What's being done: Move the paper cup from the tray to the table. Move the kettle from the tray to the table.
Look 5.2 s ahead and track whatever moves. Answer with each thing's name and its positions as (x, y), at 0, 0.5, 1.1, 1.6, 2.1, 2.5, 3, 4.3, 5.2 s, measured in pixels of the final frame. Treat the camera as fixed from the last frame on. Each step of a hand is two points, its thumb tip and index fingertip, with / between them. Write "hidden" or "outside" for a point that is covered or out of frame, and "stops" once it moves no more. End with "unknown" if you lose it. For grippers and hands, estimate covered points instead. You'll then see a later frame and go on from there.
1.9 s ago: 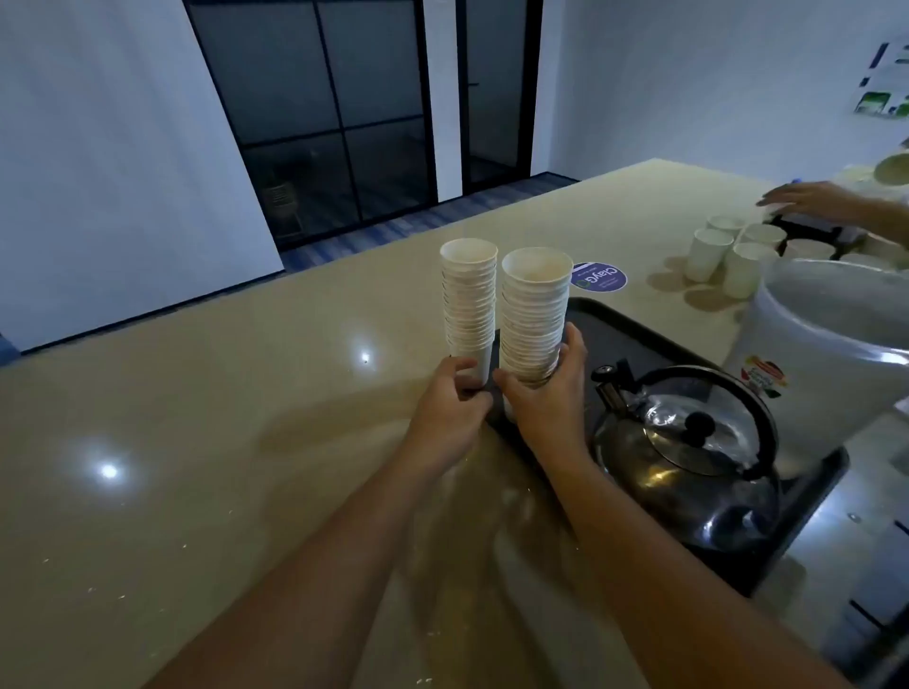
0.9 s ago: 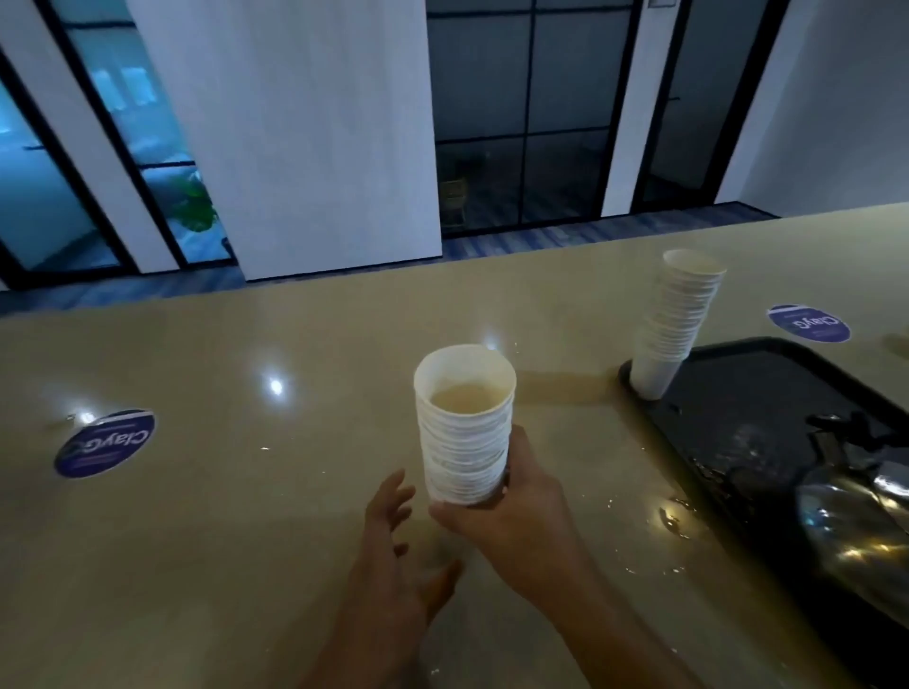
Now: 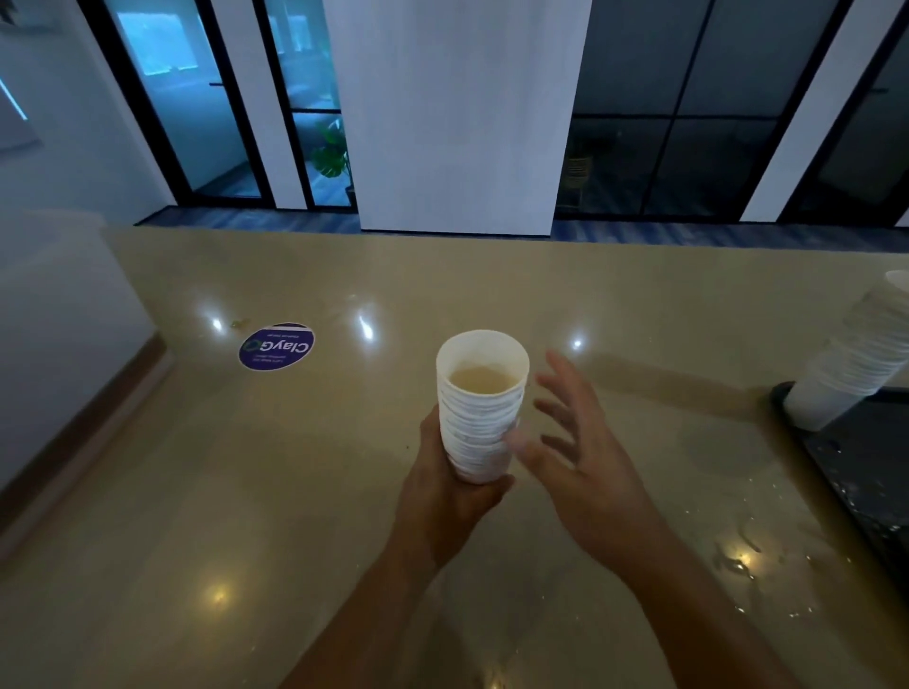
stack of white paper cups: (480, 409) (492, 413) (460, 404) (452, 398) (420, 419) (423, 419) (426, 417) (416, 423) (416, 423)
white paper cup: hidden (497, 370) (464, 356) (457, 346) (497, 263) (413, 348) (409, 355) stops
left hand: (517, 484)/(462, 406) (520, 484)/(472, 408) (486, 482)/(437, 402) (478, 470)/(432, 386) (455, 489)/(413, 418) (459, 482)/(418, 430) (461, 482)/(417, 424) (830, 580)/(863, 584) outside
right hand: (506, 436)/(547, 350) (551, 393)/(520, 381) (510, 367)/(492, 366) (488, 352)/(467, 348) (515, 268)/(507, 249) (429, 351)/(419, 346) (422, 356)/(409, 339) outside outside

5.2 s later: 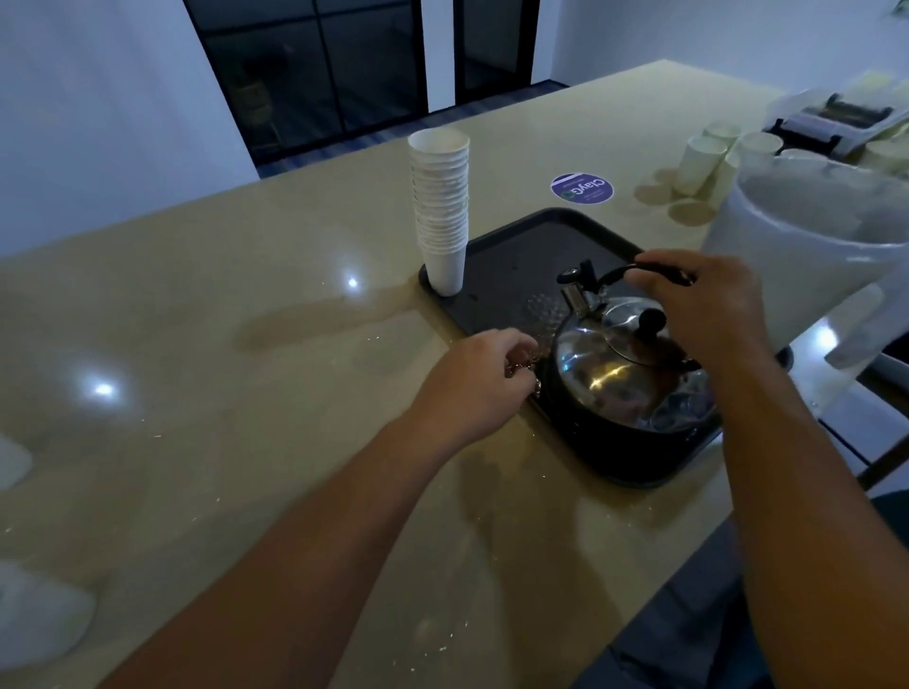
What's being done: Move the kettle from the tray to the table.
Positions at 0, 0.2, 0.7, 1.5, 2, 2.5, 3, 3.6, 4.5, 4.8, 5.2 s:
steel kettle with black handle: (632, 362) (626, 357) (507, 366) outside outside outside outside outside outside outside outside
left hand: (526, 368)/(538, 341) (492, 343)/(505, 318) (358, 295)/(384, 276) outside outside outside outside outside outside outside outside
right hand: (630, 270)/(635, 254) (615, 263)/(622, 248) (486, 228)/(492, 203) outside outside outside outside outside outside outside outside

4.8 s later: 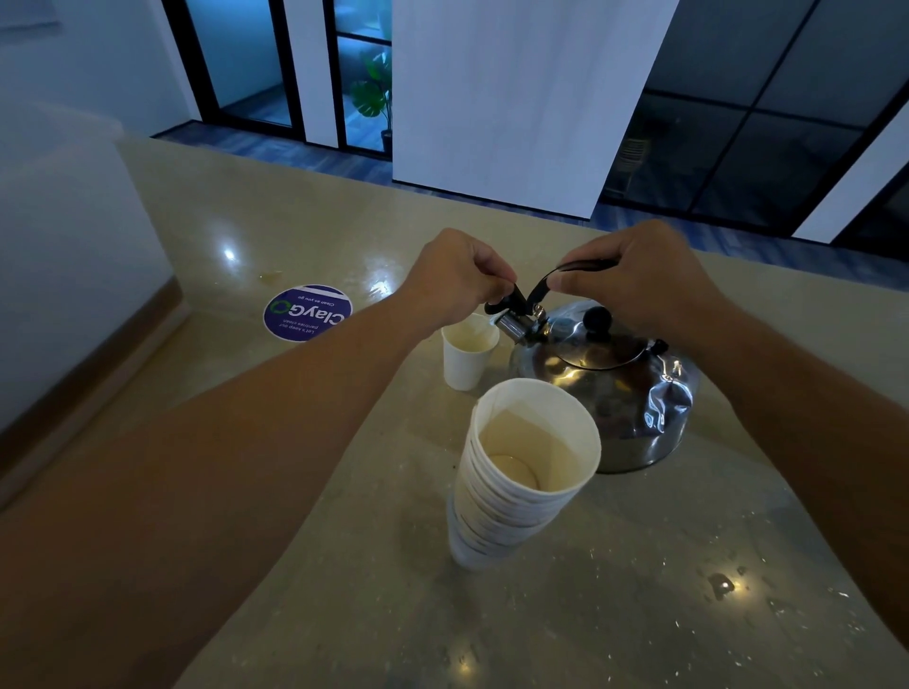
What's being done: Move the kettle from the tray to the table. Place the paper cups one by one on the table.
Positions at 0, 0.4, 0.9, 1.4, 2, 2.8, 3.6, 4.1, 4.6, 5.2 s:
stack of white paper cups: (513, 476) (513, 476) (513, 476) (513, 476) (513, 476) (513, 476) (506, 474) (511, 471) (529, 462) (536, 470)
steel kettle with black handle: (605, 379) (628, 373) (851, 549) (815, 661) (808, 649) (806, 662) outside stops
white paper cup: hidden hidden hidden hidden hidden hidden (544, 446) (537, 438) (571, 429) (572, 430)
left hand: (506, 286)/(512, 279) (547, 249)/(555, 244) (751, 299)/(787, 304) (702, 471)/(719, 463) (693, 475)/(698, 478) (692, 476)/(697, 478) (570, 546)/(457, 431) (564, 531)/(498, 426) (576, 540)/(515, 427) (569, 536)/(516, 437)
right hand: (551, 276)/(554, 269) (605, 244)/(610, 238) (821, 333)/(828, 322) (799, 525)/(812, 501) (785, 518)/(804, 510) (815, 492)/(791, 502) (614, 484)/(572, 447) (593, 476)/(560, 457) (622, 461)/(590, 443) (605, 462)/(573, 449)

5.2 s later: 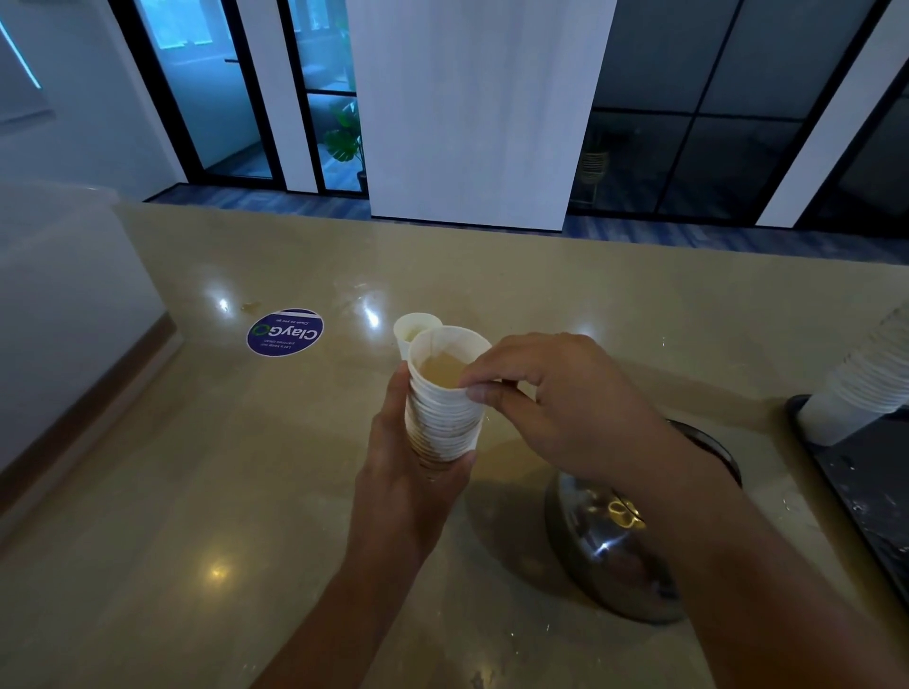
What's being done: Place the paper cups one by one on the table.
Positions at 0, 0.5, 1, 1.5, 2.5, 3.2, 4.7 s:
stack of white paper cups: (445, 408) (433, 417) (432, 431) (434, 452) (430, 445) (430, 445) (352, 374)
white paper cup: (449, 364) (448, 318) (435, 333) (430, 336) (514, 214) (556, 206) (467, 358)
white paper cup: hidden hidden hidden hidden (464, 301) (407, 310) (341, 330)
left hand: (480, 460)/(409, 372) (471, 450)/(395, 364) (465, 413)/(404, 344) (468, 384)/(408, 331) (492, 340)/(446, 252) (429, 309)/(349, 241) (390, 385)/(324, 318)
right hand: (472, 382)/(454, 379) (486, 318)/(469, 309) (462, 349)/(434, 331) (451, 350)/(428, 341) (576, 183)/(554, 184) (637, 178)/(620, 174) (488, 358)/(481, 360)

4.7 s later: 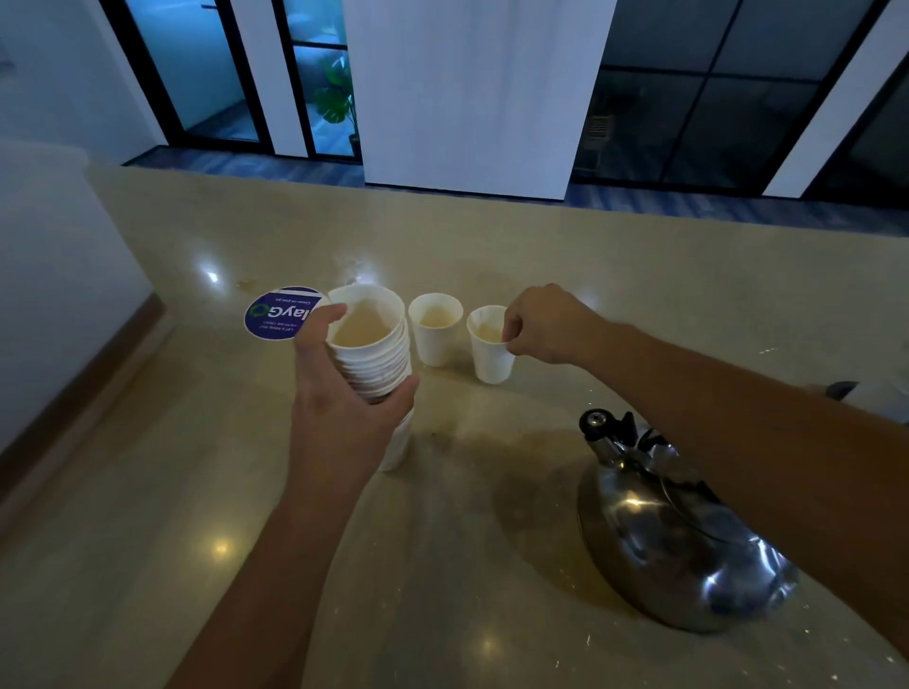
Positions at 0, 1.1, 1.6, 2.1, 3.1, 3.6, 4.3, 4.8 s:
stack of white paper cups: (374, 369) (355, 369) stops
steel kettle with black handle: (679, 528) (679, 528) (709, 528) (682, 497) (610, 376) (601, 359) stops
left hand: (416, 380)/(344, 307) (559, 406)/(573, 394) (649, 447)/(650, 423) (602, 411)/(617, 364) (536, 344)/(527, 278) (515, 338)/(510, 278) (512, 340)/(506, 279) (505, 344)/(508, 280)
right hand: (514, 344)/(507, 346) (625, 371)/(615, 367) (733, 449)/(713, 436) (695, 407)/(704, 385) (585, 269)/(589, 262) (558, 253)/(563, 248) stops

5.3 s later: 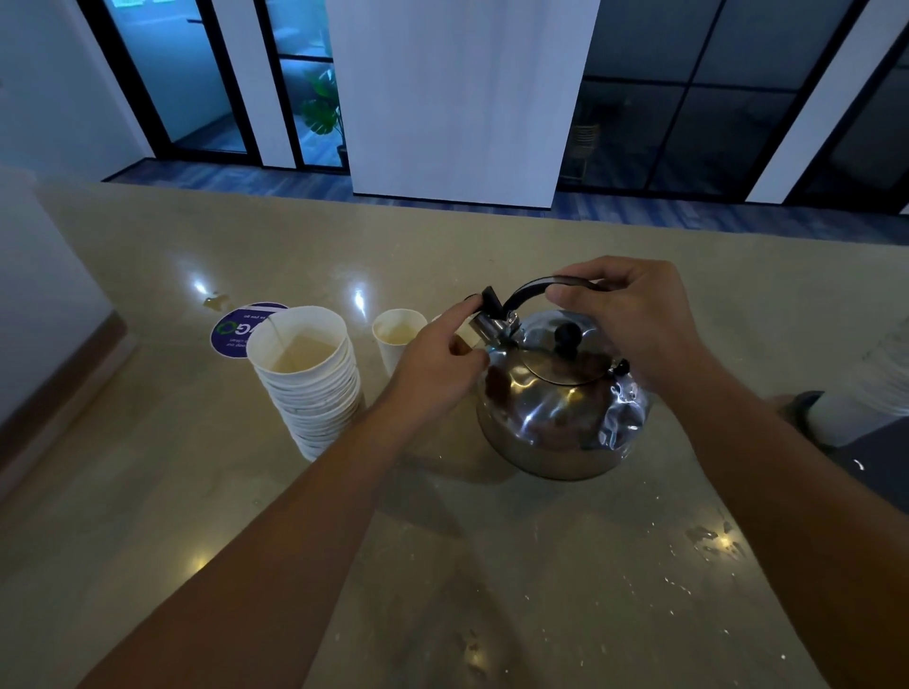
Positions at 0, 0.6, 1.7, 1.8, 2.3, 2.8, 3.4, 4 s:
stack of white paper cups: (311, 386) (311, 386) (321, 383) (328, 378) (348, 372) (348, 383) (360, 386) (354, 389)
steel kettle with black handle: (562, 391) (590, 519) (579, 532) stops
white paper cup: (298, 345) (298, 345) (303, 343) (309, 340) (331, 339) (415, 229) (513, 354) (500, 355)
left hand: (484, 351)/(483, 290) (507, 457)/(508, 397) (350, 412)/(248, 364) (363, 403)/(253, 347) (379, 403)/(281, 335) (382, 398)/(290, 334) (395, 395)/(303, 330) (395, 400)/(291, 340)
right hand: (548, 287)/(555, 275) (606, 425)/(600, 404) (397, 373)/(390, 355) (376, 367)/(362, 337) (365, 354)/(359, 353) (472, 188)/(457, 189) (528, 354)/(521, 349) (514, 365)/(506, 330)

